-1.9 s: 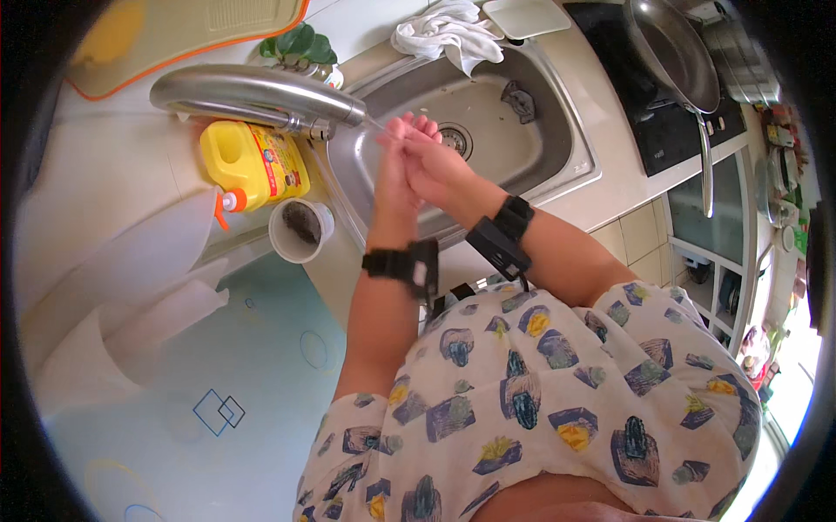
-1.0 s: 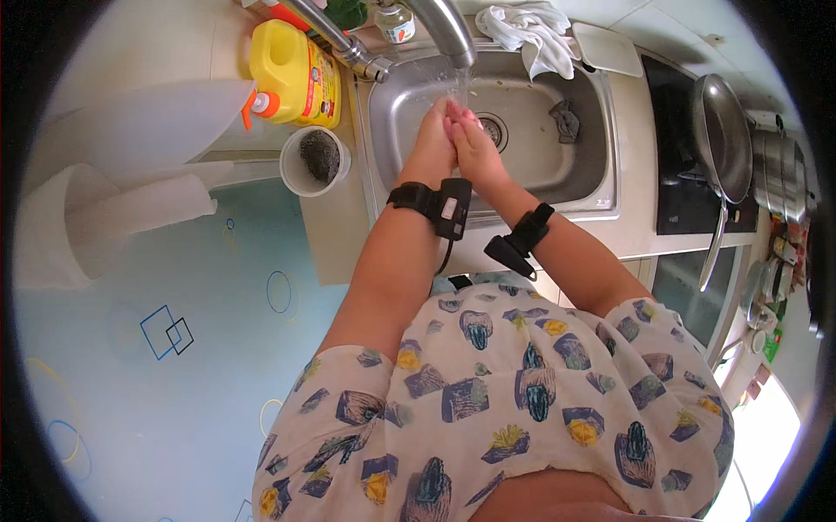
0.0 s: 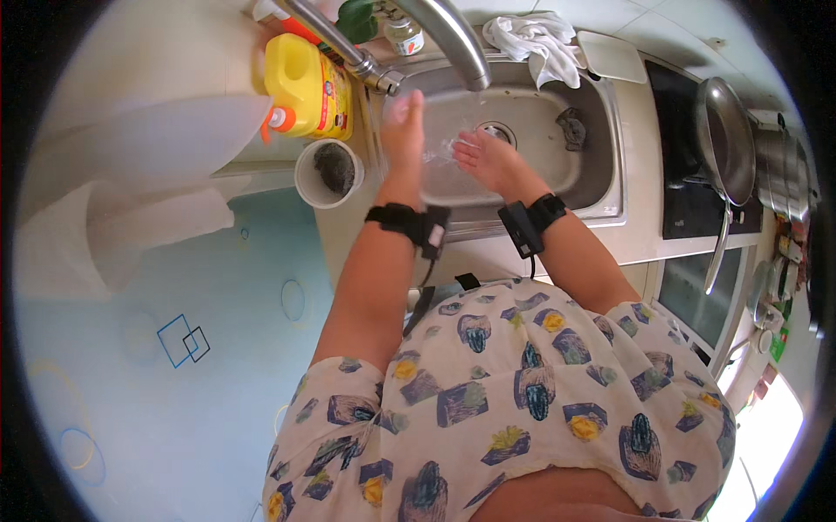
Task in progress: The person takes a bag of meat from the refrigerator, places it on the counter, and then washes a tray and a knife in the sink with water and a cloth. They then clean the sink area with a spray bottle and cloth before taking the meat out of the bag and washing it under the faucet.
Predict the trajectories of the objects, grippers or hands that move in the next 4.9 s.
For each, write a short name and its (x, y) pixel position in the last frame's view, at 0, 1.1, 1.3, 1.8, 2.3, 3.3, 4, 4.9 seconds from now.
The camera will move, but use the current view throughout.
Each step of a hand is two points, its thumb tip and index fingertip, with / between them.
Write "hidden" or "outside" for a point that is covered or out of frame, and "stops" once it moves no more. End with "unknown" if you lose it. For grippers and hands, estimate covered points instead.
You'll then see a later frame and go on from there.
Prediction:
left hand: (418, 99)/(409, 100) (438, 152)/(420, 148) (441, 85)/(457, 92) (451, 79)/(446, 92) (356, 80)/(353, 71) (656, 72)/(656, 77) unknown
right hand: (477, 125)/(456, 136) (445, 138)/(436, 154) (441, 84)/(442, 80) (467, 73)/(462, 72) (474, 62)/(495, 51) (623, 475)/(650, 451) (652, 479)/(657, 476) outside

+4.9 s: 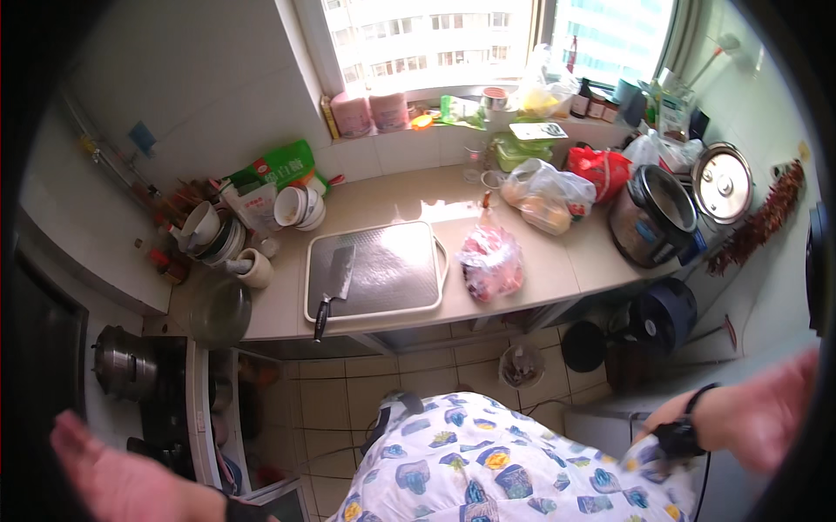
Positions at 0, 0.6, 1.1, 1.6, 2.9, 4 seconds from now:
piece of raw pork: (492, 265) (479, 265) (496, 270) (468, 258) (434, 281) (438, 267)
clear plastic bag: (491, 260) (468, 254) (493, 254) (460, 245) (421, 273) (437, 250)
left hand: (120, 496)/(76, 441) (331, 357)/(295, 324) (346, 353)/(309, 312) (447, 296)/(446, 284) (387, 305)/(381, 299) (431, 313)/(428, 307)
right hand: (776, 379)/(786, 332) (492, 309)/(490, 277) (531, 325)/(517, 302) (476, 292)/(481, 285) (444, 297)/(443, 281) (463, 237)/(475, 236)

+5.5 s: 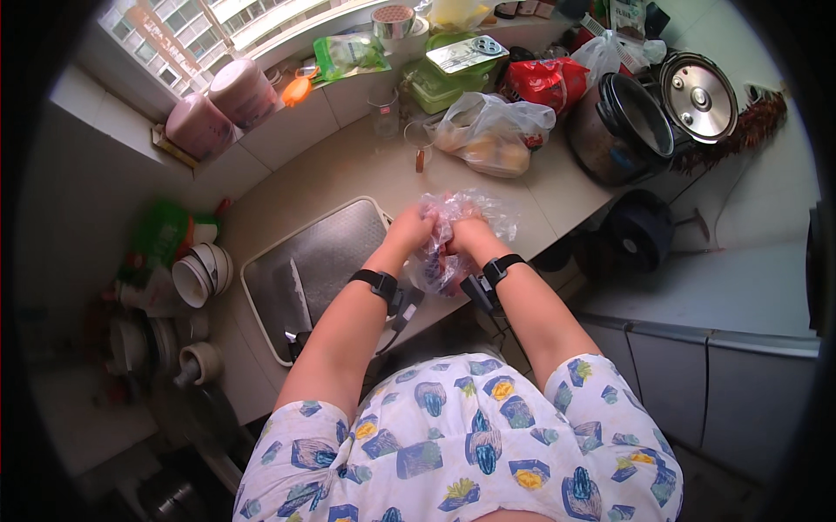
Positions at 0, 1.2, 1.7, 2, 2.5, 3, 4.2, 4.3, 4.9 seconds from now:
piece of raw pork: (452, 235) (529, 253) (570, 264) (561, 301) (554, 341) (550, 331) (385, 317) (348, 369) (330, 461)
clear plastic bag: (457, 239) (496, 232) (455, 278) (443, 295) (456, 264) (460, 257) hidden hidden hidden
left hand: (437, 213)/(430, 207) (467, 226)/(478, 220) (424, 288)/(425, 273) (408, 299)/(410, 291) (452, 286)/(455, 272) (457, 281)/(456, 267) (456, 473)/(455, 471) (474, 477)/(470, 475) (471, 490)/(468, 487)
right hand: (452, 247)/(456, 220) (549, 250)/(540, 226) (596, 255)/(588, 241) (598, 300)/(583, 285) (589, 335)/(571, 322) (583, 328)/(565, 315) (380, 293)/(364, 305) (335, 350)/(324, 361) (315, 463)/(319, 466)

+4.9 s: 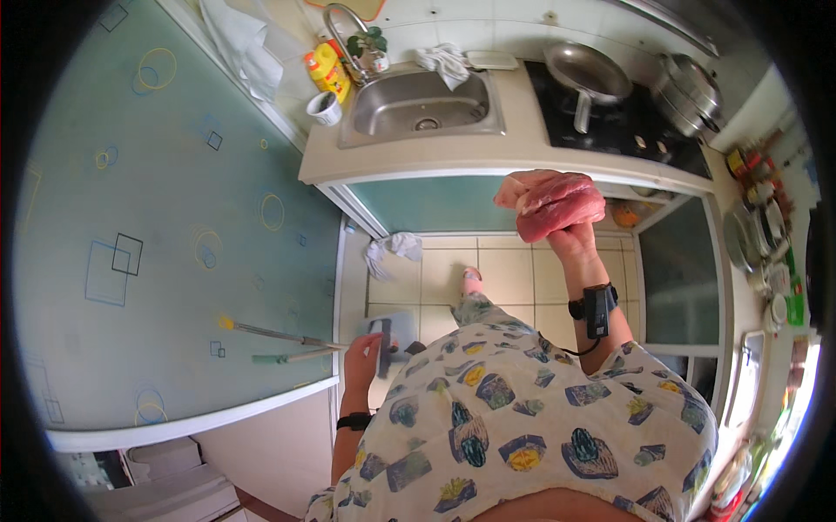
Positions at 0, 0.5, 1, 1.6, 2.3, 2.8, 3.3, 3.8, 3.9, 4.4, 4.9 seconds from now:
piece of raw pork: (554, 202) (482, 170) (452, 164) (440, 158) (444, 162) (439, 166) (439, 154) (439, 157) (437, 158) (423, 154) (425, 152)
chrome faucet handle: (362, 80) (362, 80) (358, 99) (359, 106) (376, 126) stops
left hand: (377, 340)/(378, 335) (358, 248)/(362, 251) (382, 116)/(386, 133) (372, 112)/(381, 123) (419, 138)/(421, 132) (422, 149)/(423, 147) (422, 150)/(414, 148) (418, 146)/(417, 147) (424, 149)/(419, 148) (423, 146)/(427, 150) (428, 171)/(427, 177)
right hand: (564, 185)/(547, 184) (492, 150)/(475, 152) (468, 147)/(452, 148) (454, 145)/(438, 147) (454, 159)/(438, 161) (462, 171)/(445, 174) (444, 159)/(437, 162) (438, 157)/(434, 160) (438, 157)/(435, 160) (410, 175)/(421, 161) (426, 140)/(426, 145)

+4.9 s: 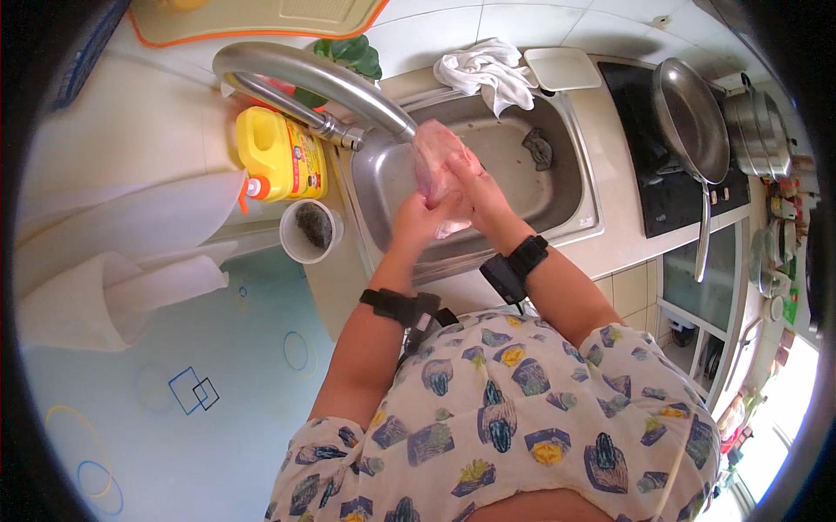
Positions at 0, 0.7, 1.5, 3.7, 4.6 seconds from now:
piece of raw pork: (441, 170) (438, 180) (434, 188) (427, 198) (426, 196)
left hand: (454, 195)/(446, 193) (433, 182)/(421, 172) (432, 173)/(424, 169) (414, 183)/(409, 187) (413, 180)/(414, 179)
right hand: (446, 163)/(439, 159) (442, 182)/(444, 172) (455, 155)/(445, 167) (438, 162)/(438, 162) (445, 166)/(447, 166)

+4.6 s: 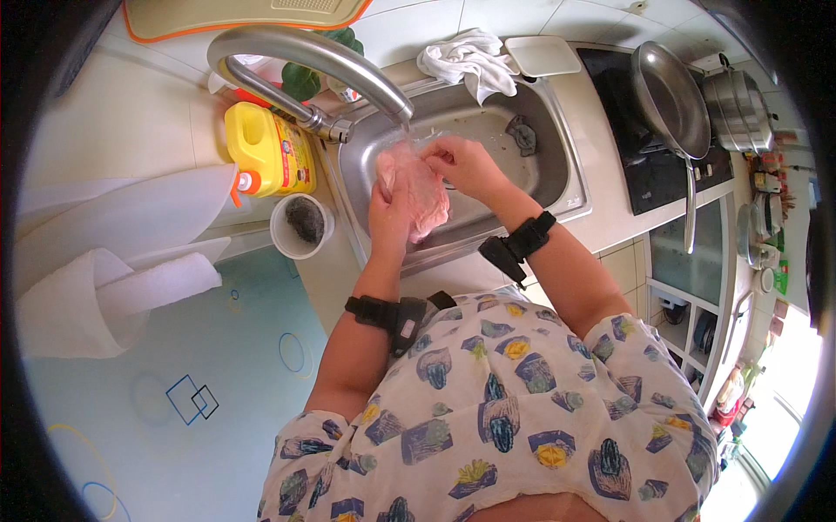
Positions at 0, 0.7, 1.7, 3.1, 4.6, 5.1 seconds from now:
piece of raw pork: (414, 189) (419, 189) (432, 181) (433, 194) stops
left hand: (399, 173)/(400, 172) (406, 174)/(402, 178) (417, 172)/(415, 162) (404, 164)/(418, 180) (404, 165)/(409, 156) (406, 166)/(409, 157)
right hand: (432, 156)/(434, 156) (436, 154)/(438, 150) (435, 154)/(434, 139) (411, 164)/(413, 151) (433, 158)/(430, 148) (423, 157)/(425, 151)

